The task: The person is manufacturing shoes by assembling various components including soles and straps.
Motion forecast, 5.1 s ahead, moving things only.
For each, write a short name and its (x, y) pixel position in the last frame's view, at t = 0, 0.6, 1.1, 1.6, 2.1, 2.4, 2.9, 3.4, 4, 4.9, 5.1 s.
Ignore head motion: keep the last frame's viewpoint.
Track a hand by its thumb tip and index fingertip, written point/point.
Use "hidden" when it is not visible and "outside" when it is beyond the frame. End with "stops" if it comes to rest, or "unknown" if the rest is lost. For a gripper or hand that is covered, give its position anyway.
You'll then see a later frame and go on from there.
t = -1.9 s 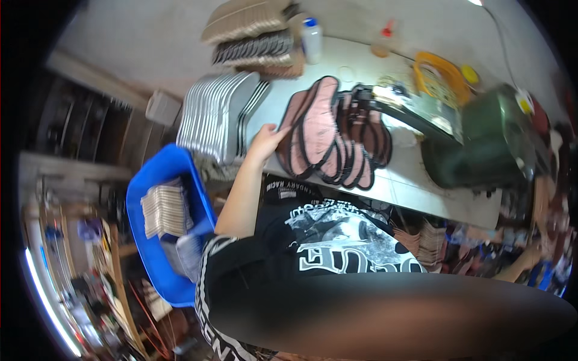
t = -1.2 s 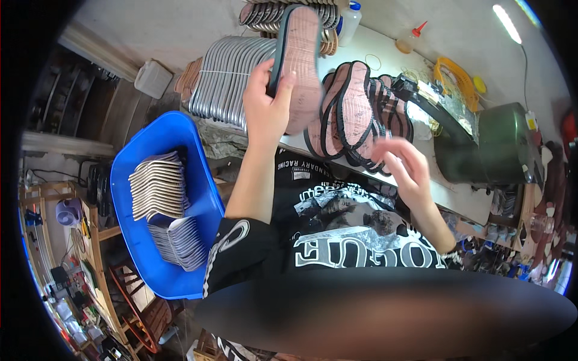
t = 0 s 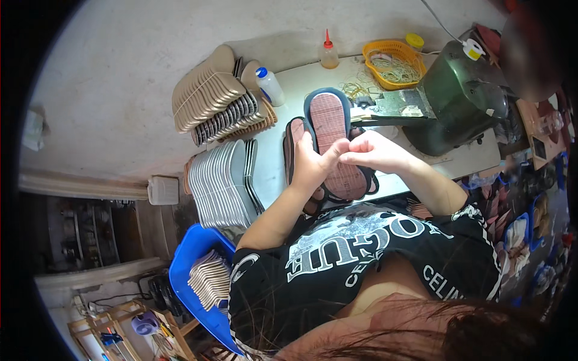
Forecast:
pink insole with black edging: (334, 144) (350, 130) (347, 122) (339, 114) (327, 117) (323, 133) (358, 151) (352, 132) (346, 104) (321, 128) (322, 145)
left hand: (343, 141)/(330, 129) (350, 106)/(334, 101) (347, 94)/(331, 99) (343, 116)/(338, 103) (332, 114)/(323, 109) (339, 116)/(323, 122) (351, 122)/(339, 140) (346, 107)/(336, 118) (347, 114)/(353, 92) (342, 118)/(330, 124) (345, 116)/(333, 127)
right hand: (342, 163)/(353, 169) (364, 151)/(355, 153) (361, 151)/(350, 153) (357, 122)/(343, 130) (357, 117)/(343, 134) (357, 115)/(349, 131) (365, 140)/(359, 146) (366, 177)/(360, 184) (361, 125)/(350, 134) (356, 116)/(348, 125) (357, 114)/(348, 124)

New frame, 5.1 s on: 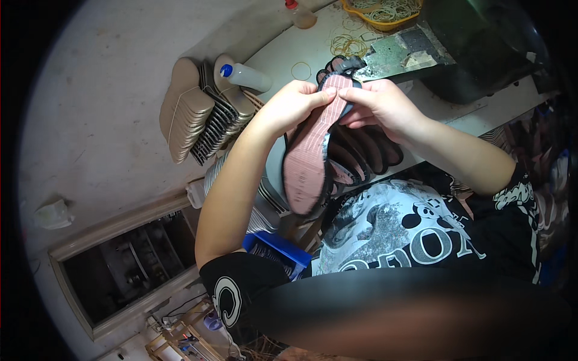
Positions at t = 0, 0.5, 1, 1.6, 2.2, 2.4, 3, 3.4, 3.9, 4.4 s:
pink insole with black edging: (314, 140) (315, 144) (361, 135) (332, 125) (317, 148) (323, 145) (331, 127) (358, 107) (310, 137) (324, 130)
left hand: (335, 93)/(325, 109) (334, 99)/(326, 116) (342, 86)/(331, 122) (286, 85)/(299, 108) (318, 150)/(313, 140) (322, 145)/(322, 144) (313, 114)/(310, 108) (332, 78)/(319, 90) (287, 151)/(280, 149) (298, 140)/(306, 140)
right hand: (345, 89)/(340, 103) (346, 94)/(338, 110) (360, 132)/(355, 139) (336, 140)/(336, 142) (340, 149)/(348, 144) (341, 149)/(349, 141) (369, 128)/(368, 112) (384, 130)/(377, 135) (323, 155)/(339, 146) (339, 145)/(340, 110)

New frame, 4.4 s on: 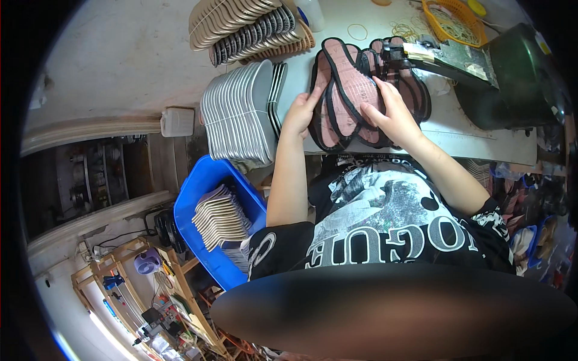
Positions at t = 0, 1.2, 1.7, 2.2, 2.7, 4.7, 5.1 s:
pink insole with black edging: (316, 104) (296, 75) (379, 103) (382, 84) (393, 73) (383, 98) (408, 90)
left hand: (318, 89)/(322, 94) (286, 109)/(280, 105) (373, 83)/(380, 76) (399, 85)/(382, 62) (391, 44)/(368, 34) (401, 62)/(370, 81) (406, 71)/(377, 85)
right hand: (365, 108)/(377, 78) (349, 135)/(352, 91) (403, 113)/(383, 127) (391, 112)/(397, 122) (414, 118)/(400, 112) (410, 86)/(401, 96) (411, 97)/(403, 99)

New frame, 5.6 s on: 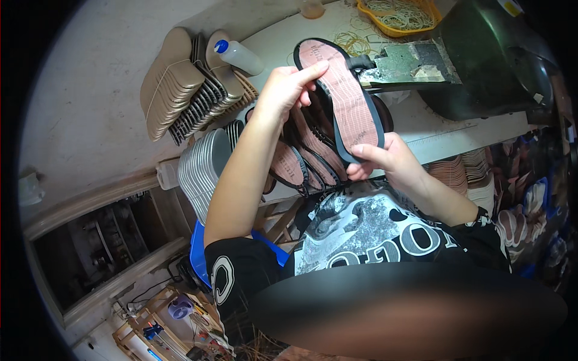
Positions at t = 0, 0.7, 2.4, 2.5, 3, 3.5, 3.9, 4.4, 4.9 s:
pink insole with black edging: (348, 99) (330, 76) (325, 141) (346, 137) (354, 103) (306, 147) (319, 134) (328, 130) (343, 118)
left hand: (326, 66)/(310, 86) (336, 81)/(331, 59) (331, 86)/(324, 108) (336, 80)/(328, 112) (334, 49)/(321, 74) (290, 128)/(300, 128) (328, 140)/(328, 152) (323, 125)/(330, 134) (319, 82)/(313, 84)
right hand: (357, 152)/(351, 160) (352, 92)/(338, 109) (348, 86)/(336, 100) (348, 99)/(343, 112) (371, 100)/(360, 114) (327, 163)/(331, 156) (361, 143)/(362, 137) (354, 131)/(362, 129) (367, 148)/(357, 144)

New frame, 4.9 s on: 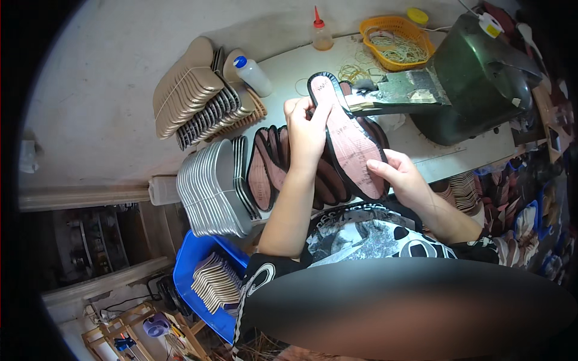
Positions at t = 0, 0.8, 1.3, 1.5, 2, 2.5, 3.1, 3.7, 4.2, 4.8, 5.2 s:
pink insole with black edging: (347, 137) (301, 167) (318, 158) (326, 161) (332, 151) (332, 157) (330, 159) hidden hidden hidden hidden
stack of pink and black insoles: (275, 167) (282, 176) (281, 188) (284, 189) (285, 188) (287, 189) (296, 182) (287, 184) (301, 184) (310, 178) (306, 179)
left hand: (327, 104)/(320, 106) (272, 161)/(266, 152) (292, 162)/(279, 156) (302, 157)/(273, 157) (305, 148)/(272, 149) (289, 147)/(265, 147) (290, 158)/(283, 151) (293, 173)/(273, 161) (274, 178)/(284, 168) (286, 170)/(289, 160) (298, 150)/(261, 150)
right hand: (369, 164)/(359, 162) (316, 182)/(327, 173) (328, 160)/(346, 129) (329, 172)/(343, 130) (335, 175)/(344, 123) (334, 178)/(344, 134) (332, 177)/(343, 137) (308, 194)/(310, 153) (325, 185)/(329, 153) (329, 176)/(330, 147) (317, 187)/(319, 160)

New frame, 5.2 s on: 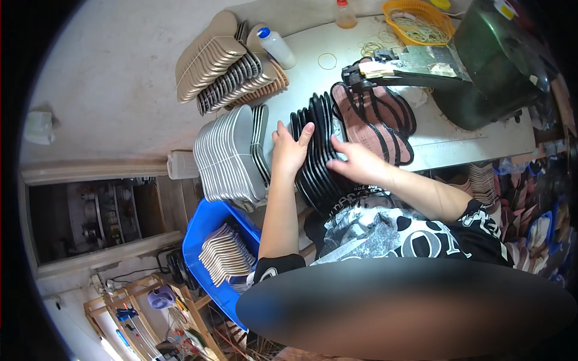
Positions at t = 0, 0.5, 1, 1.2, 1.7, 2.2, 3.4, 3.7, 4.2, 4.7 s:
stack of pink and black insoles: (318, 153) (329, 149) (314, 156) (309, 153) (311, 154) (311, 154) (320, 153) (321, 152) (312, 151) (308, 156)
small bunch of pink and black insoles: (375, 122) (375, 122) (375, 122) (375, 122) (375, 122) (372, 129) (331, 134) (332, 133) (329, 142) (344, 133)
pink insole with black underside: hidden hidden hidden hidden hidden (402, 110) (388, 109) (377, 120) (337, 128) (352, 114)
left hand: (313, 125)/(276, 125) (347, 133)/(297, 107) (321, 134)/(284, 108) (314, 133)/(278, 112) (315, 132)/(279, 112) (315, 131)/(280, 111) (329, 131)/(295, 108) (329, 130)/(296, 110) (321, 119)/(271, 108) (308, 122)/(270, 112)
right hand: (330, 165)/(335, 138) (343, 180)/(336, 162) (332, 126)/(330, 118) (330, 120)/(328, 113) (331, 106)/(328, 83) (382, 120)/(408, 98) (371, 128)/(378, 115) (370, 134)/(377, 114) (339, 148)/(342, 121) (346, 151)/(359, 112)

